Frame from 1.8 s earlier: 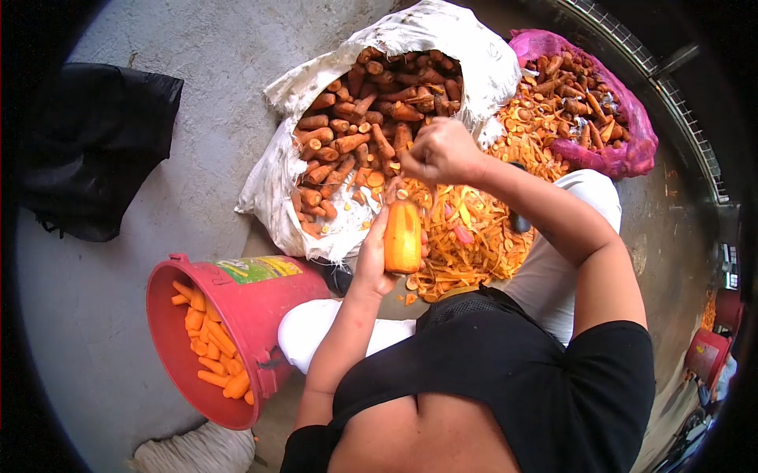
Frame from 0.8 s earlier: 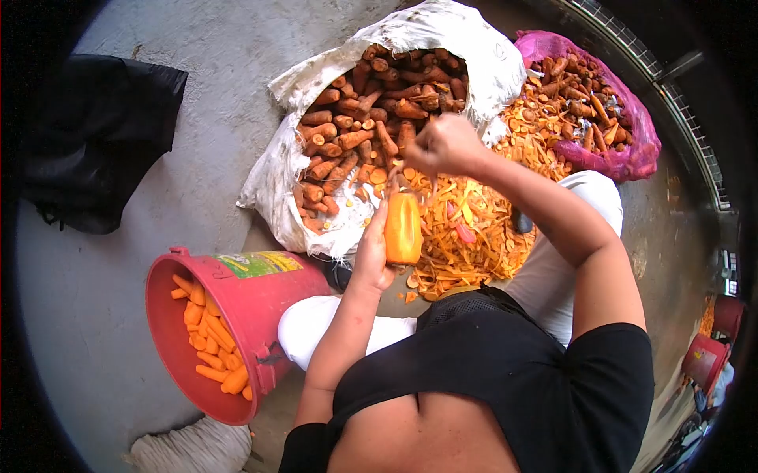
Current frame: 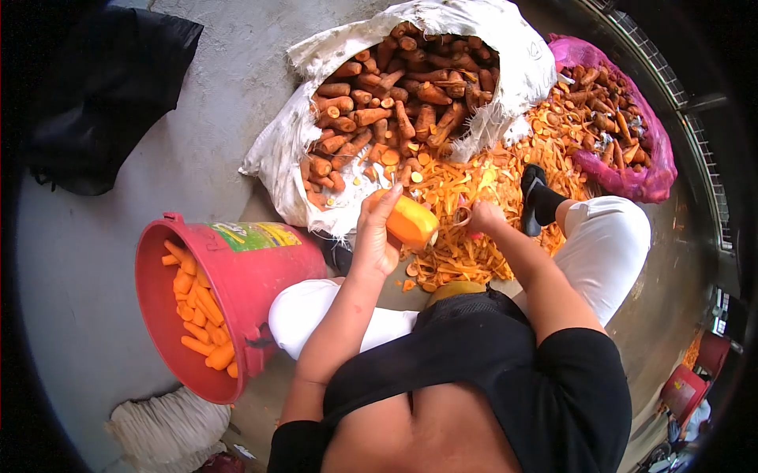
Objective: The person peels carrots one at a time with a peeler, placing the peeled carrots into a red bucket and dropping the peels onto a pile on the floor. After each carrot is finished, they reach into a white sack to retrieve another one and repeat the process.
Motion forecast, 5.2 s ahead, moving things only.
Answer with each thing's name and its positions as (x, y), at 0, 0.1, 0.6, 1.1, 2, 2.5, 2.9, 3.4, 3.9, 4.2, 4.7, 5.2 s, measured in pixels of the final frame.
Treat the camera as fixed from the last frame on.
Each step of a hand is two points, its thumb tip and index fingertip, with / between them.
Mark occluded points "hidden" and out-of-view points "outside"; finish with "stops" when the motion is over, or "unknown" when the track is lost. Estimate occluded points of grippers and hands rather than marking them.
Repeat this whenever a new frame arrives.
thick peeled carrot: (406, 220) (406, 216) (383, 196) (404, 232) (375, 228) (378, 234) (377, 238) (373, 242) stops
Y-shaped peeler: (464, 216) (462, 217) (493, 227) (449, 221) (446, 259) (438, 265) (439, 266) (428, 266) (424, 256) (429, 244) stops
red-handled knife: (475, 234) (475, 234) (516, 239) (432, 237) (395, 288) (391, 288) (403, 290) (388, 290) (386, 278) (396, 264) (394, 260) (390, 267)
left hand: (392, 187)/(396, 189) (389, 186)/(394, 187) (349, 178)/(371, 177) (385, 226)/(407, 224) (392, 240)/(348, 215) (391, 247)/(360, 228) (389, 248)/(361, 228) (385, 253)/(357, 244) (366, 253)/(350, 247) (380, 254)/(355, 246) (370, 254)/(354, 244) (383, 265)/(360, 241)
right hand: (467, 227)/(480, 210) (467, 229)/(480, 206) (503, 242)/(504, 231) (432, 217)/(423, 196) (425, 266)/(427, 237) (425, 269)/(432, 254) (425, 270)/(428, 253) (416, 273)/(418, 255) (413, 266)/(423, 256) (424, 253)/(415, 237) (417, 252)/(419, 238) (413, 252)/(420, 244)

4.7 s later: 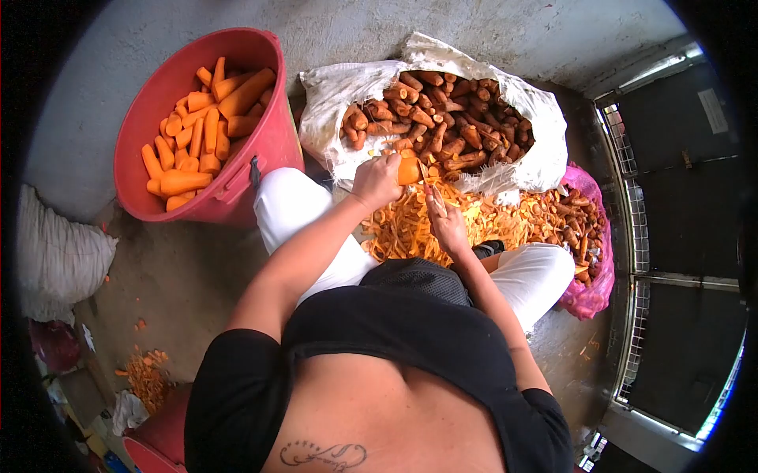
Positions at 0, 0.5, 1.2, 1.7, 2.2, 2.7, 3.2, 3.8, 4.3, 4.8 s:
thick peeled carrot: (406, 171) (408, 174) (409, 180) (397, 187) (401, 195) (401, 180) (413, 190) (397, 181) (395, 182) (398, 177)
Y-shaped peeler: (437, 203) (435, 202) (437, 206) (439, 209) (479, 208) (457, 208) (460, 204) (461, 206) (463, 201) (434, 211)
red-handled knife: (426, 186) (424, 187) (427, 191) (427, 192) (475, 195) (453, 193) (456, 187) (454, 191) (458, 186) (424, 191)
left hand: (398, 179)/(396, 163) (404, 191)/(396, 167) (409, 199)/(399, 181) (406, 197)/(409, 197) (401, 210)/(420, 202) (395, 189)/(396, 163) (413, 195)/(422, 167) (412, 170)/(414, 174) (405, 161)/(414, 174) (408, 193)/(398, 169)
right hand: (427, 202)/(428, 199) (426, 200)/(427, 203) (430, 212)/(430, 209) (430, 208)/(432, 205) (478, 199)/(476, 195) (455, 199)/(446, 212) (448, 197)/(442, 206) (452, 198)/(447, 209) (460, 191)/(450, 207) (426, 209)/(430, 211)

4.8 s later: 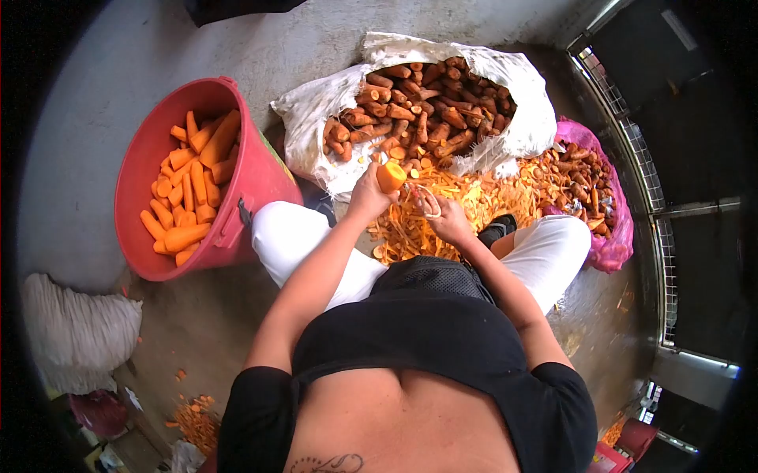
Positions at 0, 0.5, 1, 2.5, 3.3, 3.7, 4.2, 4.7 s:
thick peeled carrot: (390, 177) (391, 176) (392, 180) (189, 151) (185, 198) stops
Y-shaped peeler: (428, 203) (425, 205) (427, 200) (449, 236) (446, 220) (473, 174) hidden hidden
red-handled knife: (412, 187) (410, 187) (411, 182) (443, 230) (456, 212) (476, 167) hidden hidden
left hand: (398, 193)/(382, 172) (394, 186)/(383, 165) (395, 192)/(385, 170) (160, 167)/(173, 108) (346, 104)/(337, 111) (373, 133)/(363, 121) (376, 139)/(365, 131) (375, 140)/(366, 133)
right hand: (419, 204)/(424, 204) (419, 204)/(423, 201) (420, 200)/(428, 202) (438, 237)/(445, 235) (443, 224)/(455, 227) (469, 175)/(477, 180) (508, 176)/(511, 181) (510, 204)/(516, 203)

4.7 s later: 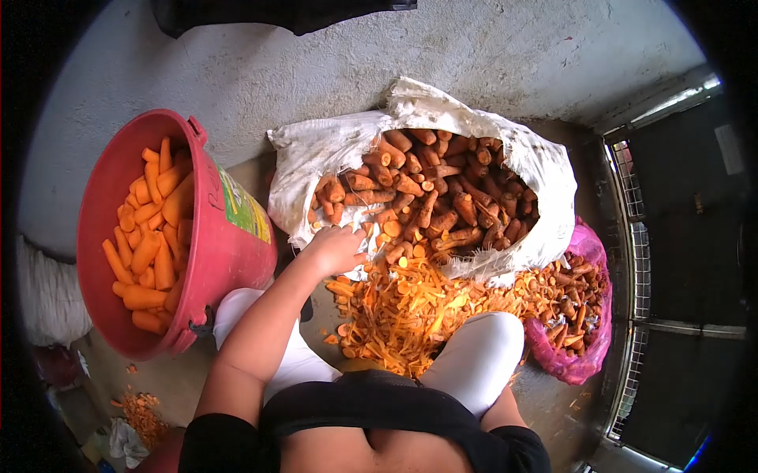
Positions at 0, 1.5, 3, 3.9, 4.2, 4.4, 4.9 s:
Y-shaped peeler: hidden (400, 166) (407, 205) (466, 320) (448, 330) (437, 316) (426, 313)
red-handled knife: hidden (404, 183) (404, 220) (459, 300) (443, 303) (428, 284) (415, 287)
long unpeeled carrot: hidden (400, 144) (387, 172) (388, 250) (387, 254) (381, 248) (376, 250)
left hand: (363, 257)/(357, 238) (361, 269)/(360, 245) (350, 231)/(337, 217) (372, 262)/(368, 234) (367, 266)/(364, 241) (355, 257)/(357, 231) (349, 261)/(349, 233)
right hand: (492, 328)/(499, 325) (393, 159)/(400, 156) (405, 187)/(395, 190) (454, 312)/(450, 292) (434, 321)/(439, 301) (422, 312)/(430, 286) (409, 311)/(410, 293)

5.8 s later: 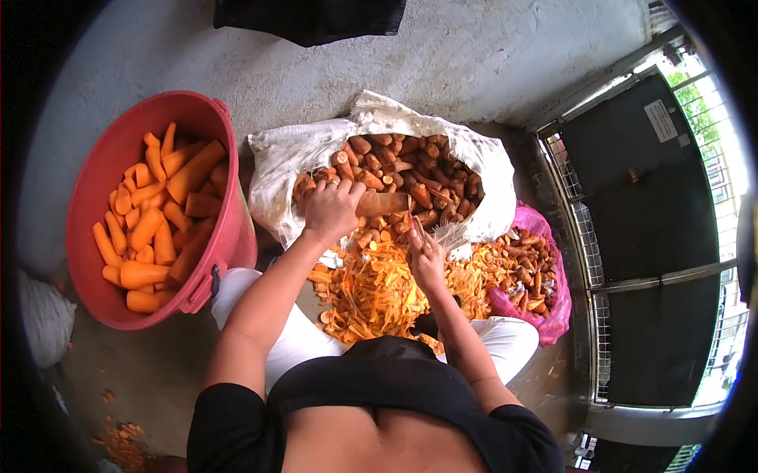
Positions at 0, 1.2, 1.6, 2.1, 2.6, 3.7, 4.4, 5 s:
Y-shaped peeler: (418, 234) (411, 258) (418, 254) (445, 257) (424, 260) (435, 285) (422, 280) (451, 247)
red-handled knife: (411, 220) (404, 220) (411, 221) (442, 238) (420, 225) (438, 270) (405, 291) (405, 291)
left hand: (348, 206)/(355, 194) (360, 200)/(361, 184) (363, 204)/(364, 188) (373, 205)/(368, 188) (370, 211)/(369, 191) (389, 222)/(382, 202) (374, 191)/(381, 201) (388, 191)/(400, 208)
right hand: (412, 230)/(405, 238) (407, 248)/(411, 230) (411, 245)/(415, 230) (438, 252)/(439, 241) (413, 250)/(416, 235) (432, 281)/(431, 282) (420, 281)/(425, 282) (459, 256)/(451, 251)

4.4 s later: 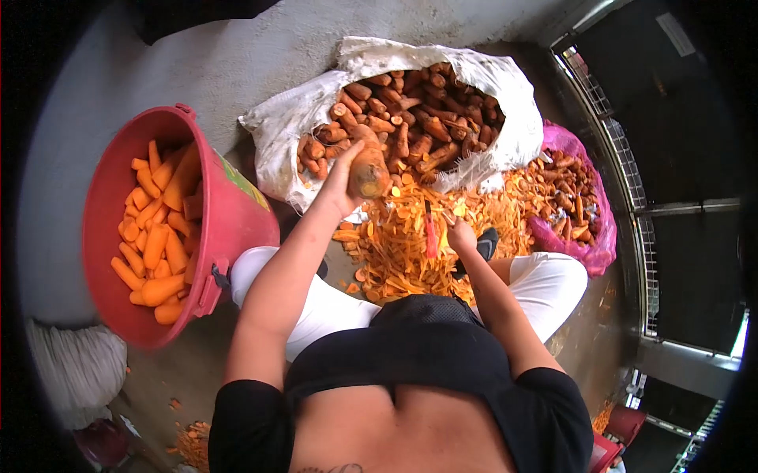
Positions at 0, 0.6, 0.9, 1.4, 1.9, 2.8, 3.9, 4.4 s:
Y-shaped peeler: (451, 221) (470, 183) (451, 185) (453, 190) (417, 214) (416, 230) (442, 192) (464, 164)
long unpeeled carrot: (368, 166) (381, 159) (379, 166) (411, 186) (405, 204) (414, 202) (418, 229) (434, 219)
left hand: (362, 139)/(376, 147) (373, 136)/(397, 151) (369, 146)/(395, 155) (407, 159)/(428, 172) (399, 181)/(421, 188) (409, 184)/(424, 196) (418, 200)/(436, 220) (425, 205)/(438, 226)
right hand: (449, 223)/(456, 222) (481, 192)/(472, 188) (465, 168)/(464, 179) (458, 154)/(473, 169) (422, 176)/(445, 189) (420, 189)/(442, 202) (448, 159)/(457, 170) (472, 142)/(478, 158)

